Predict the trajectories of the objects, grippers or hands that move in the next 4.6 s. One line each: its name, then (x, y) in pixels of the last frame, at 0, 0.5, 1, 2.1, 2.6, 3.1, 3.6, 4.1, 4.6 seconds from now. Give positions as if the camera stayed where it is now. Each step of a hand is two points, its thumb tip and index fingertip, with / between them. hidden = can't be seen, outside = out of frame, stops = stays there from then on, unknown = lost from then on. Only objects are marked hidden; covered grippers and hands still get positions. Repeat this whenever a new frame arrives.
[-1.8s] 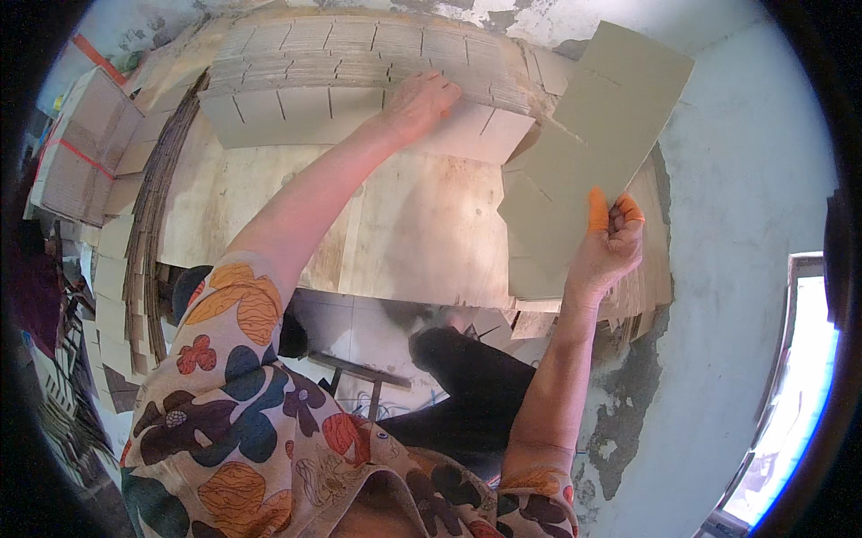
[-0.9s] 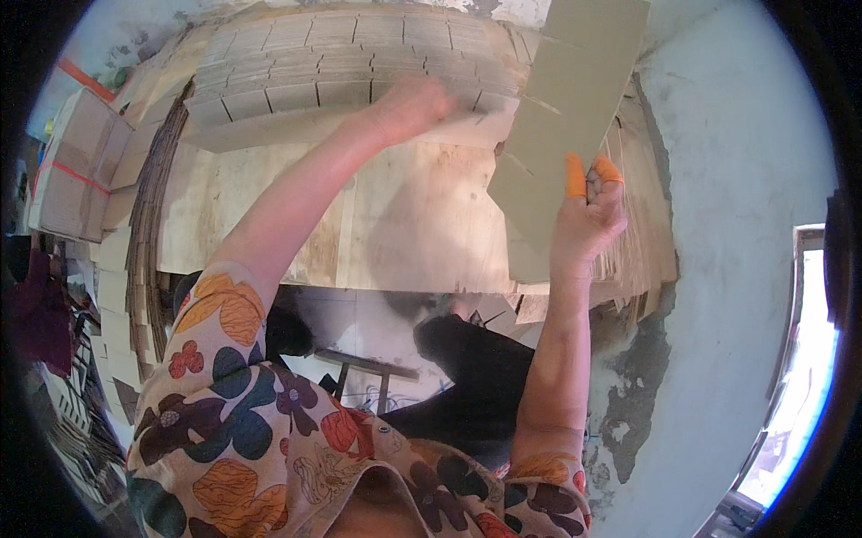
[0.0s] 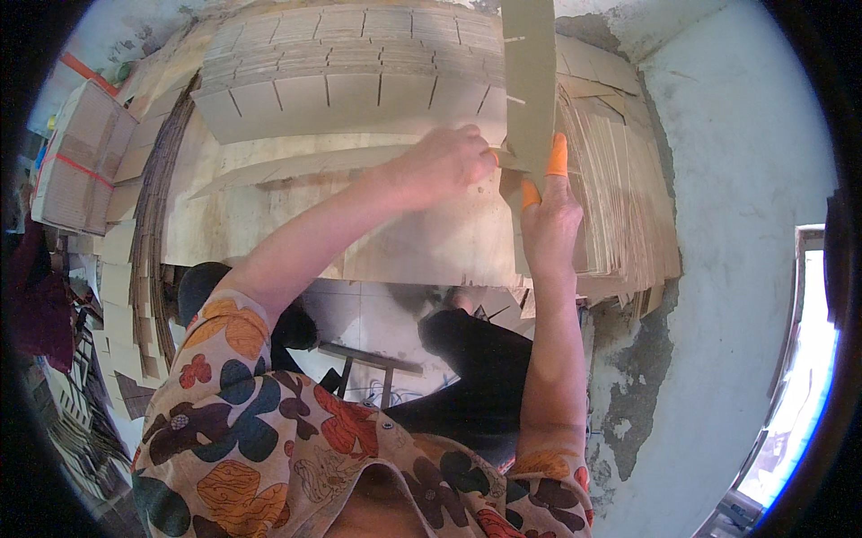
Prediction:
short slotted cardboard strip: (529, 101) (535, 95) (523, 96) (513, 117) (516, 115) (508, 127) (501, 136) (495, 171) (476, 181)
long slotted cardboard strip: (364, 161) (400, 182) (402, 192) (384, 210) (391, 207) (387, 229) (373, 241) (352, 264) (351, 252)
long slotted cardboard strip: (353, 105) (353, 105) (351, 106) (372, 148) (379, 146) (372, 171) (358, 181) (335, 218) (342, 221)
long slotted cardboard strip: hidden hidden hidden (340, 98) (345, 97) (337, 104) (336, 105) (338, 124) (338, 149)
left hand: (474, 172)/(479, 168) (465, 110)/(457, 79) (447, 93)/(450, 86) (469, 91)/(454, 62) (445, 81)/(452, 70) (453, 84)/(458, 76) (456, 83)/(458, 79) (447, 111)/(437, 104) (429, 136)/(421, 124)
right hand: (524, 186)/(561, 143) (529, 196)/(558, 140) (523, 193)/(557, 136) (515, 211)/(535, 153) (512, 212)/(536, 156) (505, 225)/(530, 170) (513, 238)/(525, 178) (513, 268)/(522, 209) (502, 252)/(499, 221)

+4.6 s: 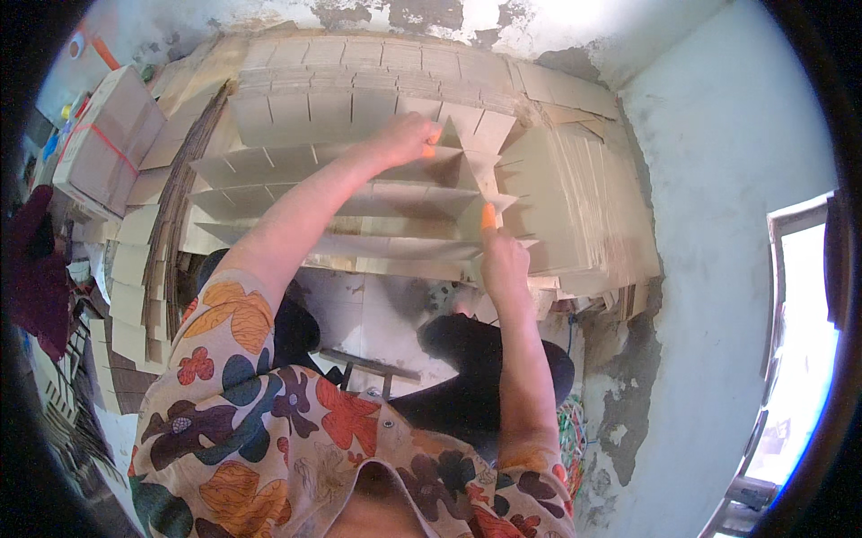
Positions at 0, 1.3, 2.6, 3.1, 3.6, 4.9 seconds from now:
short slotted cardboard strip: (471, 182) (478, 213) stops
long slotted cardboard strip: (364, 246) (343, 246) (343, 249) (343, 249) (315, 248) (319, 247)
long slotted cardboard strip: (370, 200) (318, 209) stops
long slotted cardboard strip: (353, 161) (314, 165) stops
short slotted cardboard strip: (539, 195) (569, 145) (442, 206) stops
short slotted cardboard strip: hidden hidden (533, 196) (548, 188) (465, 151) (386, 186)
left hand: (431, 152)/(425, 142) (383, 244)/(375, 233) (379, 192)/(374, 178) (344, 212)/(335, 189) (366, 251)/(358, 232) (373, 240)/(371, 237)
right hand: (494, 250)/(490, 223) (600, 213)/(612, 201) (479, 244)/(488, 228) (565, 241)/(587, 227) (532, 213)/(545, 166) (428, 234)/(423, 201)

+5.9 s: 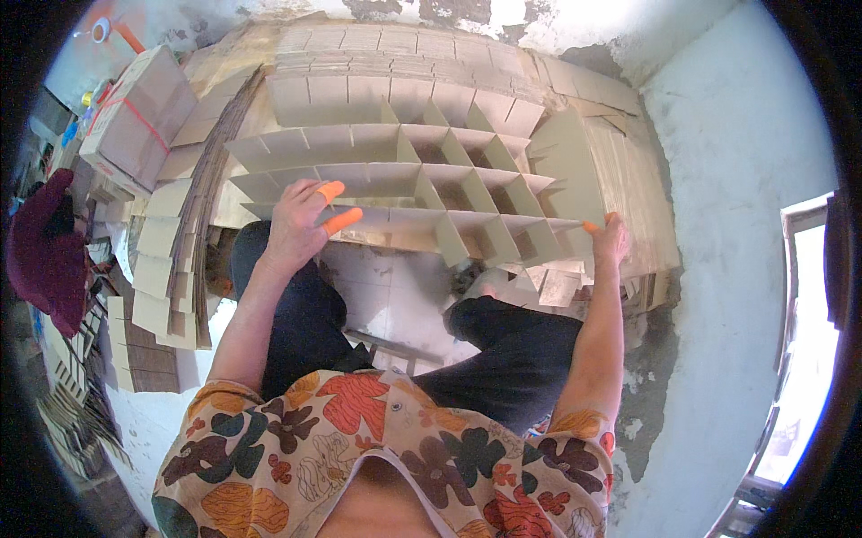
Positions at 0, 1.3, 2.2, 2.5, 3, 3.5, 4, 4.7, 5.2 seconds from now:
long slotted cardboard strip: (384, 223) (363, 225) (369, 225) (377, 220) (377, 220) (377, 220) (357, 223) (351, 224) (374, 218)
short slotted cardboard strip: (568, 168) (390, 154) (375, 177) stops
short slotted cardboard strip: hidden hidden (556, 175) (556, 175) (583, 172) (562, 85) (320, 148) (321, 165) (326, 178)
left hand: (353, 215)/(339, 188) (352, 209)/(350, 209) (354, 213)/(354, 197) (377, 230)/(383, 170) (334, 201)/(316, 164) (306, 202)/(290, 183) (315, 206)/(307, 199) (315, 204)/(311, 196) (312, 202)/(310, 191)
right hand: (589, 225)/(608, 221) (443, 184)/(446, 167) (426, 214)/(426, 201) (593, 202)/(612, 190) (603, 220)/(614, 222) (596, 164)/(620, 144) (379, 184)/(378, 134) (355, 193)/(355, 186) (483, 163)/(491, 151)

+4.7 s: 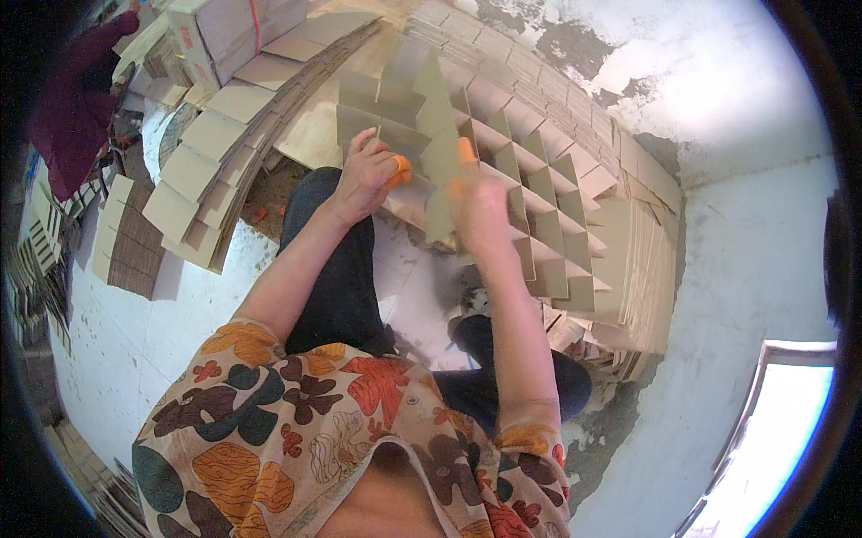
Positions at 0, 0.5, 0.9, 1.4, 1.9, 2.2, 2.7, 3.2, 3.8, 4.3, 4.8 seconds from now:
short slotted cardboard strip: (574, 242) (574, 242) (574, 242) (574, 242) (574, 242) (574, 242) (574, 242) (574, 242) (574, 242) (543, 235) hidden
long slotted cardboard strip: (418, 208) (442, 212) (447, 212) (447, 212) (395, 191) (388, 192) (382, 188) (427, 211) (421, 198) (435, 201) (455, 194)
long slotted cardboard strip: (418, 151) (418, 151) (418, 151) (418, 151) (418, 151) (418, 151) (418, 151) (418, 151) (418, 151) (449, 172) hidden
long slotted cardboard strip: (411, 108) (411, 108) (411, 108) (411, 108) (411, 108) (411, 108) (411, 108) (411, 108) (411, 108) (464, 146) hidden
short slotted cardboard strip: (544, 225) (544, 225) (544, 225) (544, 225) (544, 225) (544, 225) (544, 225) (544, 225) (544, 225) (516, 214) hidden
short slotted cardboard strip: (515, 203) (515, 203) (515, 203) (515, 203) (515, 203) (515, 203) (515, 203) (515, 203) (515, 203) (488, 197) hidden
short slotted cardboard strip: (477, 159) (477, 159) (477, 159) (477, 159) (477, 159) (477, 159) (477, 159) (477, 159) (468, 169) (460, 177) hidden
short slotted cardboard strip: hidden (622, 254) (622, 254) (682, 223) (438, 112) (417, 115) (406, 113) (391, 117) (385, 124) (383, 122) hidden
left hand: (403, 178)/(406, 169) (400, 175)/(406, 164) (407, 183)/(408, 158) (379, 168)/(369, 134) (375, 167)/(374, 154) (377, 165)/(377, 153) (376, 164)/(376, 152) (379, 164)/(378, 152) (378, 167)/(389, 143) (391, 171)/(416, 126) (420, 140)/(431, 134)
right hand: (454, 187)/(457, 181) (567, 212)/(577, 205) (604, 298)/(623, 294) (654, 266)/(672, 265) (463, 156)/(486, 104) (438, 147)/(455, 101) (422, 140)/(434, 113) (400, 148)/(405, 131) (434, 136)/(444, 130) (533, 201)/(550, 203) (506, 240)/(517, 229)

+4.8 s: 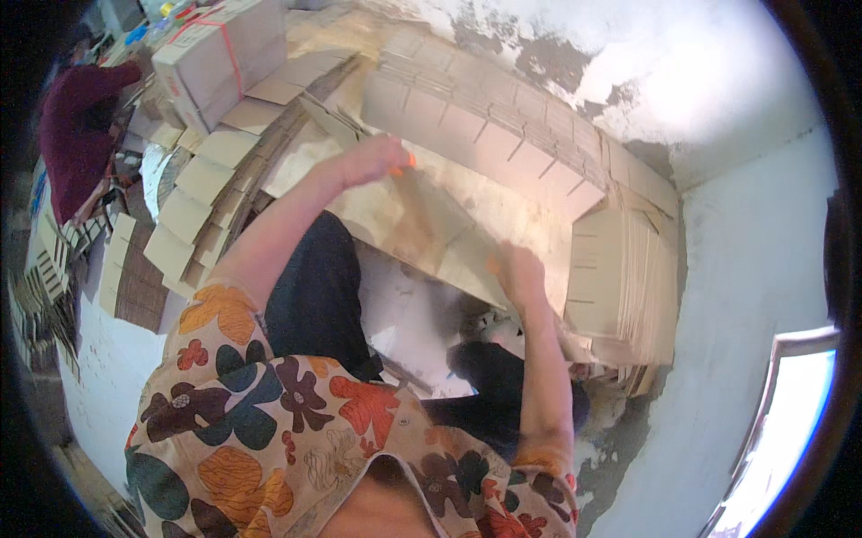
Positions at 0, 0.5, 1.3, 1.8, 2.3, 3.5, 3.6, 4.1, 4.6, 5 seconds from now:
long slotted cardboard strip: (438, 222) (296, 116) (260, 129) stops
short slotted cardboard strip: (595, 273) (595, 273) (595, 273) (614, 263) (644, 219) (630, 204) (622, 199) (616, 199) (597, 200) (609, 200)
long slotted cardboard strip: (474, 148) (474, 148) (474, 148) (474, 148) (482, 146) (467, 163) (465, 164) (467, 175) (478, 198) (501, 223)
left hand: (399, 171)/(409, 164) (263, 172)/(273, 145) (338, 170)/(337, 154) (494, 178)/(495, 162) (542, 168)/(554, 153) (529, 182)/(531, 180) (529, 182)/(528, 183) (532, 197)/(531, 199) (544, 227)/(546, 224) (556, 191)/(558, 173)
right hand: (493, 263)/(503, 251) (607, 251)/(628, 228) (599, 306)/(622, 297) (630, 301)/(641, 303) (628, 264)/(645, 256) (611, 251)/(639, 238) (607, 248)/(636, 234) (604, 250)/(631, 233) (578, 253)/(596, 236) (579, 262)/(613, 234)

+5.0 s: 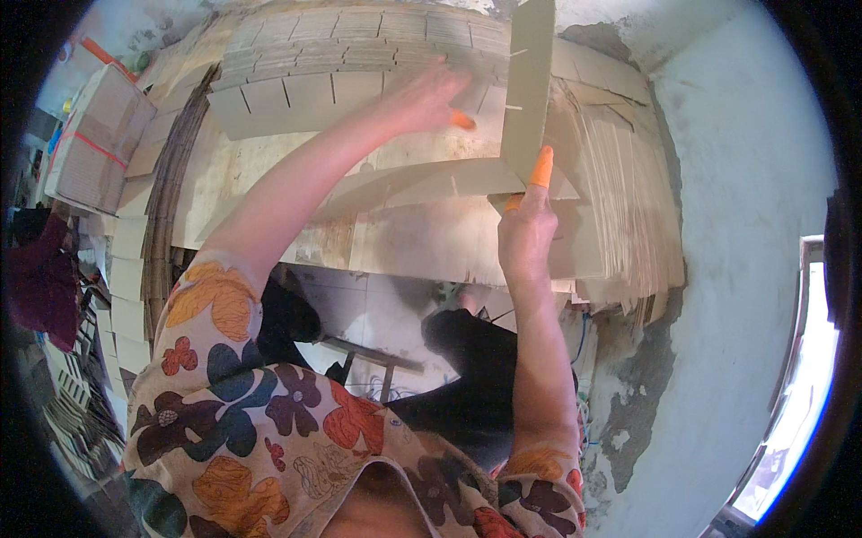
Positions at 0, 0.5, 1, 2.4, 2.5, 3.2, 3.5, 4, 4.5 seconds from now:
short slotted cardboard strip: (525, 110) (522, 103) (515, 116) (515, 136) (516, 137) (510, 139) (510, 145) (507, 171) (486, 178)
long slotted cardboard strip: (401, 186) (403, 194) (400, 202) (404, 218) (404, 219) (401, 226) (402, 230) (384, 256) (366, 256)
long slotted cardboard strip: (353, 100) (353, 104) (358, 124) (394, 171) (395, 171) (396, 174) (397, 176) (381, 205) (367, 213)
long slotted cardboard strip: hidden hidden (357, 93) (350, 92) (351, 92) (349, 100) (351, 107) (345, 123) (336, 152)
left hand: (460, 121)/(455, 98) (441, 91)/(447, 81) (455, 107)/(457, 102) (443, 80)/(444, 78) (444, 77)/(446, 77) (449, 78)/(450, 79) (456, 81)/(459, 81) (450, 118)/(449, 115) (434, 141)/(450, 133)
right hand: (517, 202)/(551, 154) (515, 202)/(552, 147) (519, 205)/(538, 150) (514, 230)/(537, 181) (514, 229)/(536, 181) (514, 235)/(533, 181) (515, 241)/(531, 185) (513, 278)/(528, 222) (488, 278)/(509, 224)

